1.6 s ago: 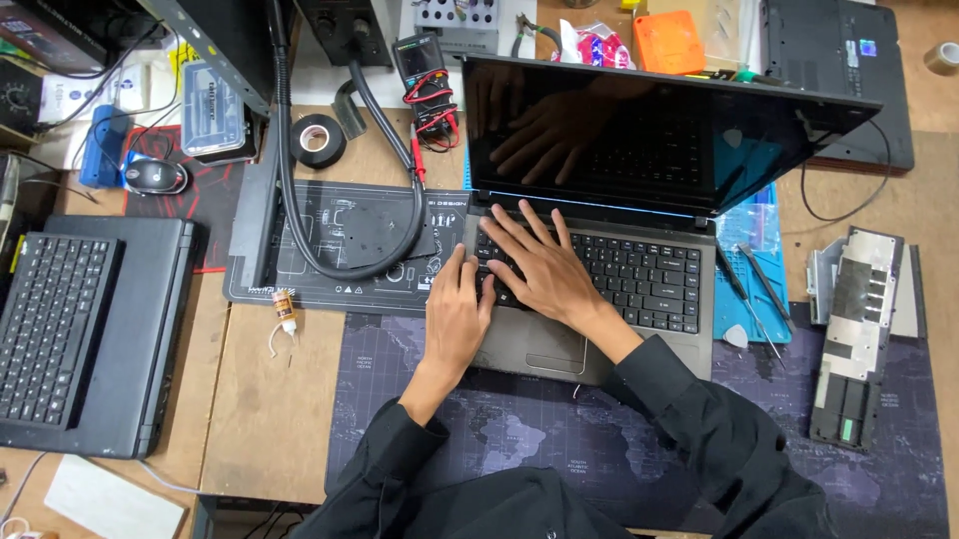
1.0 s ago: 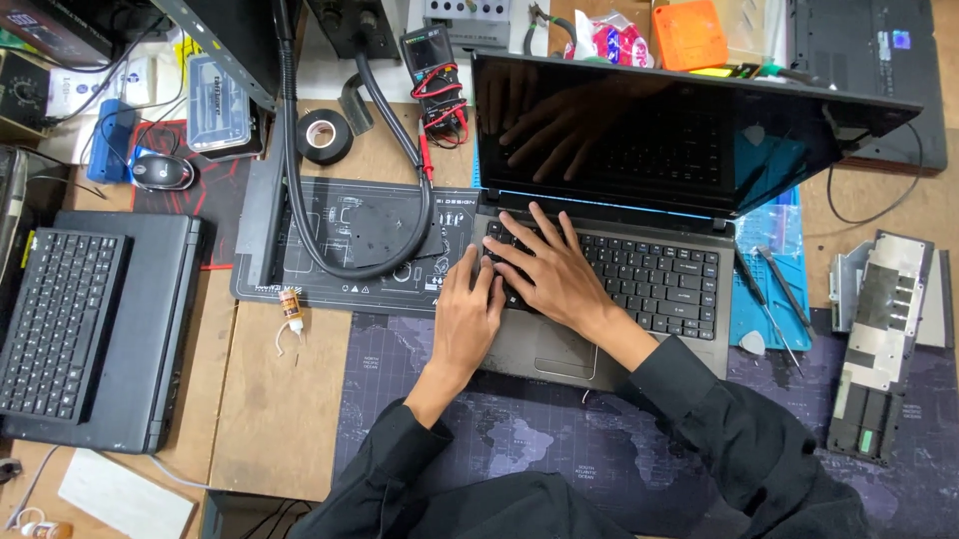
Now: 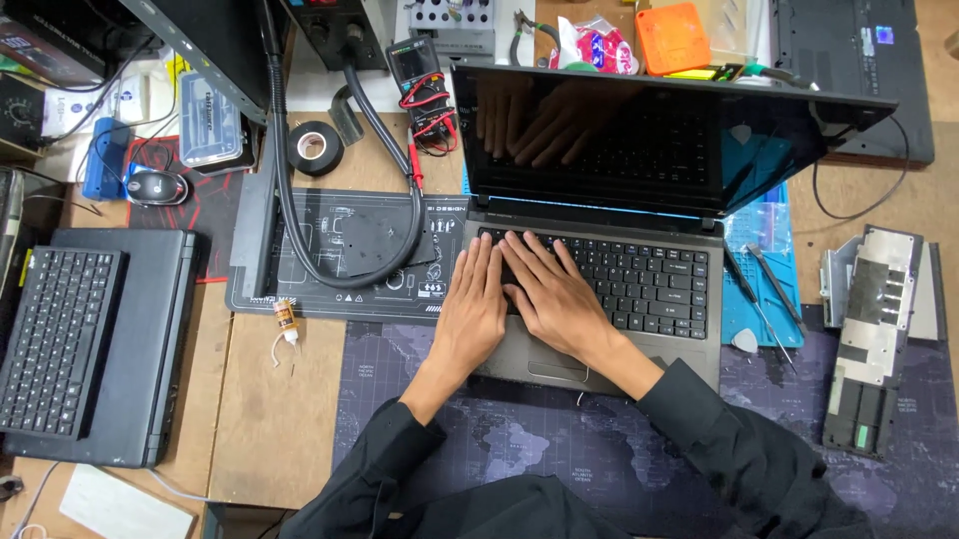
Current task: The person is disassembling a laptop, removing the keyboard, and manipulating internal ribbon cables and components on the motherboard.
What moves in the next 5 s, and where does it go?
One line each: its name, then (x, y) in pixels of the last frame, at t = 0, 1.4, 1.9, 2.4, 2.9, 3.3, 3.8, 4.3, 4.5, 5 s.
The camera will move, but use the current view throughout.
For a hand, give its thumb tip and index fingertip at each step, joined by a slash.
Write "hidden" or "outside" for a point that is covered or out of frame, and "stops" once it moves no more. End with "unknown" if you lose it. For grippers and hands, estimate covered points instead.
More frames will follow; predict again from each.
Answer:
left hand: (498, 292)/(499, 250) (662, 302)/(678, 258) (648, 303)/(663, 258) (573, 285)/(577, 250) (555, 285)/(561, 250) (558, 291)/(564, 253) (573, 292)/(584, 252) (646, 309)/(670, 269) (648, 310)/(670, 270) (590, 320)/(609, 266)
right hand: (512, 291)/(500, 247) (667, 303)/(682, 262) (651, 300)/(671, 259) (582, 291)/(584, 248) (563, 278)/(567, 248) (565, 281)/(569, 250) (580, 297)/(599, 250) (650, 301)/(676, 261) (653, 302)/(676, 261) (630, 322)/(665, 241)

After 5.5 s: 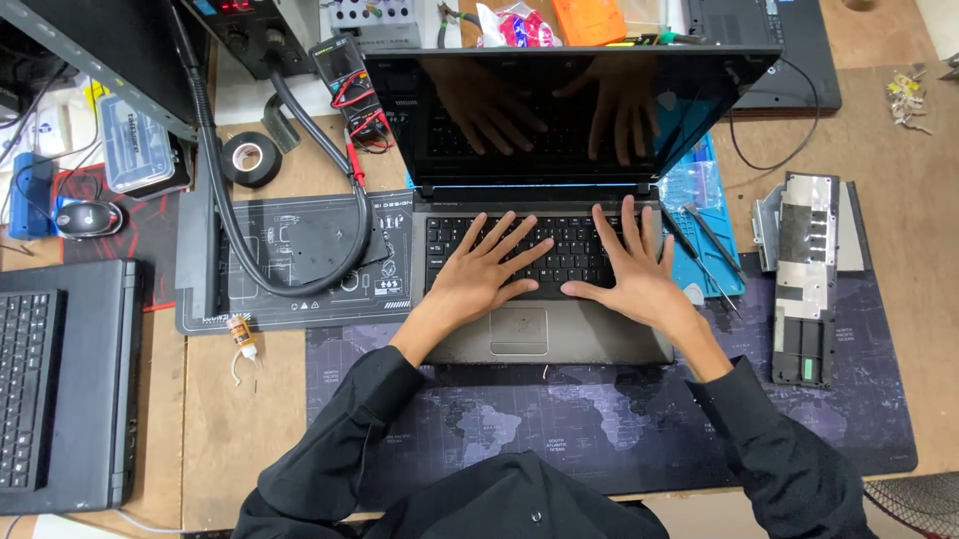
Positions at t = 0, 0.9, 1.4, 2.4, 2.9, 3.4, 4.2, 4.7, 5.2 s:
black Acer laptop: (544, 214) (544, 214) (539, 272) (540, 276) (540, 278) (540, 275) (572, 149) (569, 157) (567, 147)
left hand: (538, 287)/(551, 243) (491, 274)/(498, 234) (410, 237)/(427, 234) (428, 265)/(431, 238) (499, 383)/(508, 307) (494, 357)/(508, 340) (395, 144)/(366, 92) (383, 171)/(384, 140) (399, 157)/(394, 127)
right hand: (561, 289)/(594, 207) (574, 108)/(601, 31) (595, 205)/(601, 189) (569, 370)/(564, 351) (563, 373)/(562, 341) (572, 360)/(553, 333) (697, 149)/(744, 105) (712, 175)/(742, 128) (710, 144)/(742, 124)

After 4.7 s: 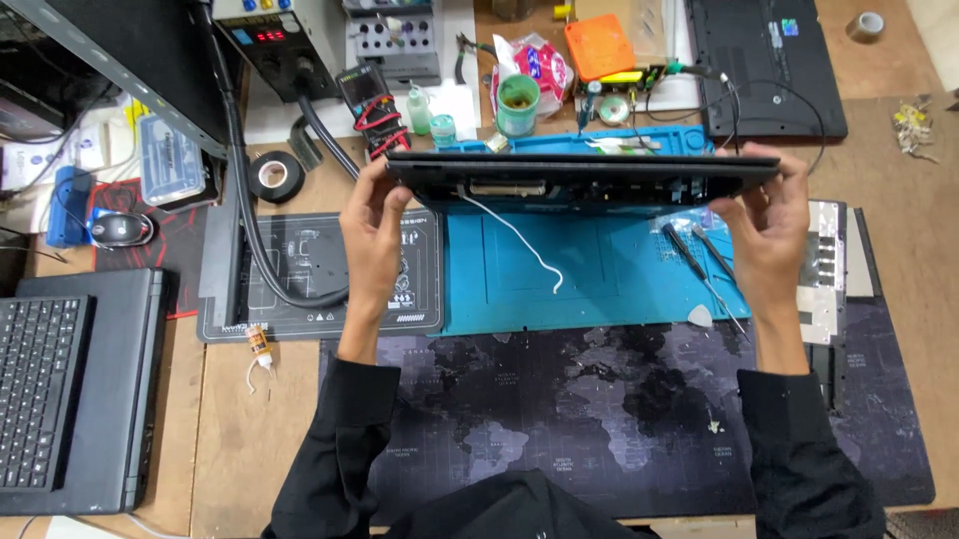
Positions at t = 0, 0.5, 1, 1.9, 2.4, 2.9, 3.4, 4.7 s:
black Acer laptop: (581, 180) (580, 171) (551, 265) (529, 314) stops
thin white cable: (517, 234) (517, 234) (517, 234) (517, 234) (517, 234) (517, 234) (517, 234) (406, 252)
left hand: (406, 189)/(408, 160) (421, 176)/(417, 149) (414, 222)/(416, 209) (419, 274)/(410, 265) (424, 277)/(402, 270) (421, 279)/(400, 268) (419, 280)/(394, 256) (437, 283)/(455, 275)
right hand: (720, 199)/(748, 155) (717, 169)/(749, 151) (693, 177)/(690, 186) (627, 236)/(642, 237) (622, 232)/(636, 237) (623, 235)/(638, 239) (614, 237)/(640, 217) (472, 267)/(475, 267)

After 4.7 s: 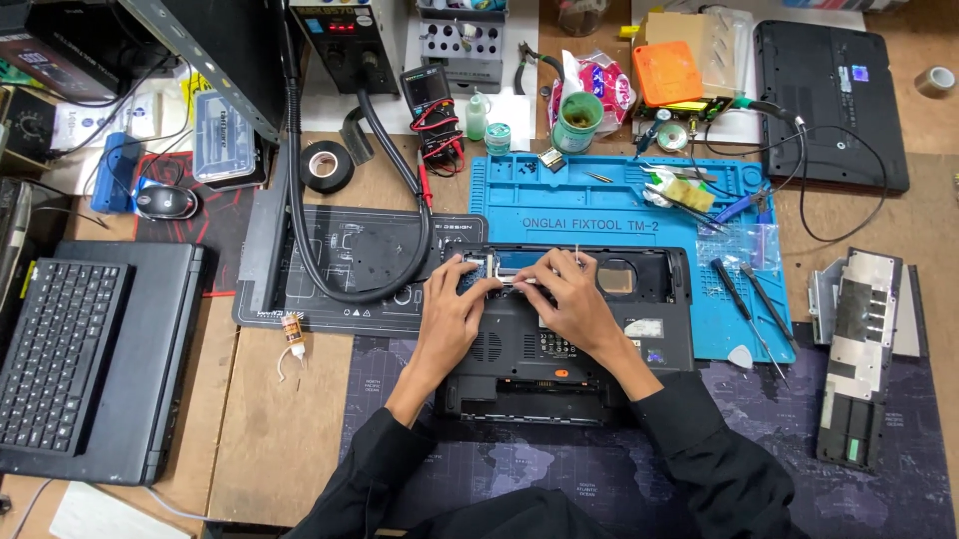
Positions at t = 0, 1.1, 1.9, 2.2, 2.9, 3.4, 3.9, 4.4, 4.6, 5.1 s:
thin white cable: (506, 280) (515, 279) (531, 280) (533, 280) (533, 280) (531, 279) (532, 279) (563, 286) stops
left hand: (481, 293)/(499, 287) (479, 294)/(505, 290) (494, 294)/(520, 287) (494, 295)/(524, 285) (496, 295)/(527, 285) (496, 295)/(527, 284) (496, 296)/(527, 285) (515, 301)/(551, 287) (530, 302)/(558, 295) (535, 298)/(557, 286)
right hand: (520, 282)/(523, 282) (531, 271)/(535, 268) (554, 278)/(557, 278) (555, 276)/(557, 277) (546, 280)/(551, 280) (541, 283)/(548, 282) (543, 277)/(550, 279) (582, 288)/(585, 287) (584, 286)/(582, 282) (581, 284)/(577, 271)

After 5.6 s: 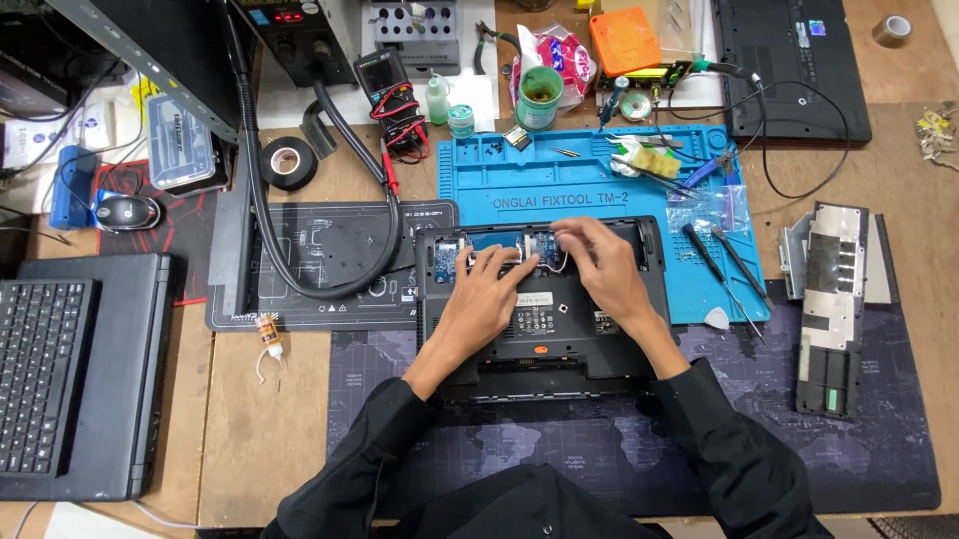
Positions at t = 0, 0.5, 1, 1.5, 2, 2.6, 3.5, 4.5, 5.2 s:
right hand: (561, 237)/(552, 226) (558, 264)/(570, 267) (545, 261)/(546, 261) (545, 258)/(541, 258) (557, 264)/(556, 255) (553, 274)/(551, 272) (547, 265)/(548, 260) (543, 258)/(541, 256) (543, 251)/(540, 247)

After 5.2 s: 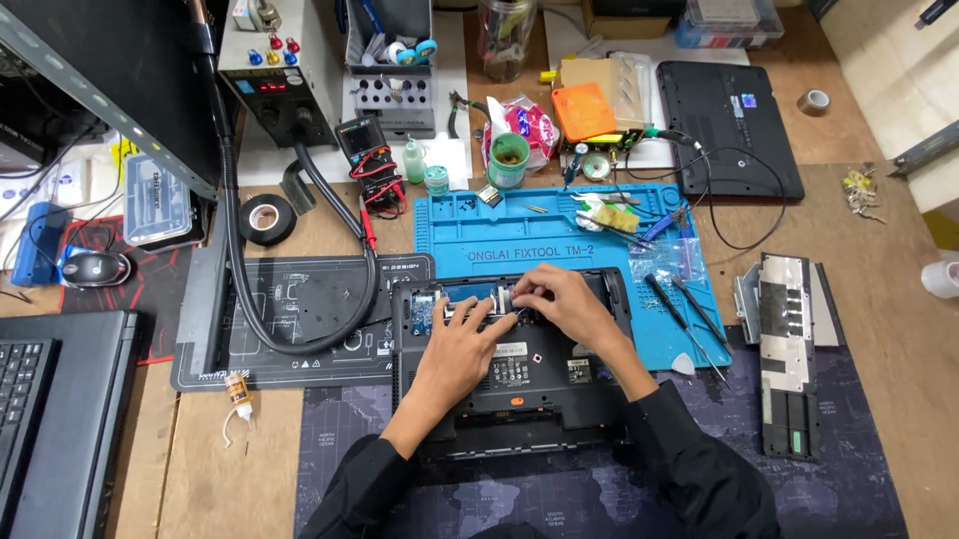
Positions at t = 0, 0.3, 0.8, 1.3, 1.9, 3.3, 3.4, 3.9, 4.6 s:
right hand: (516, 302)/(512, 298) (520, 297)/(516, 291) (538, 290)/(525, 288) (534, 301)/(528, 295) (539, 303)/(534, 290) (525, 302)/(516, 288) (528, 303)/(514, 283) (524, 301)/(523, 300) (530, 300)/(524, 289)

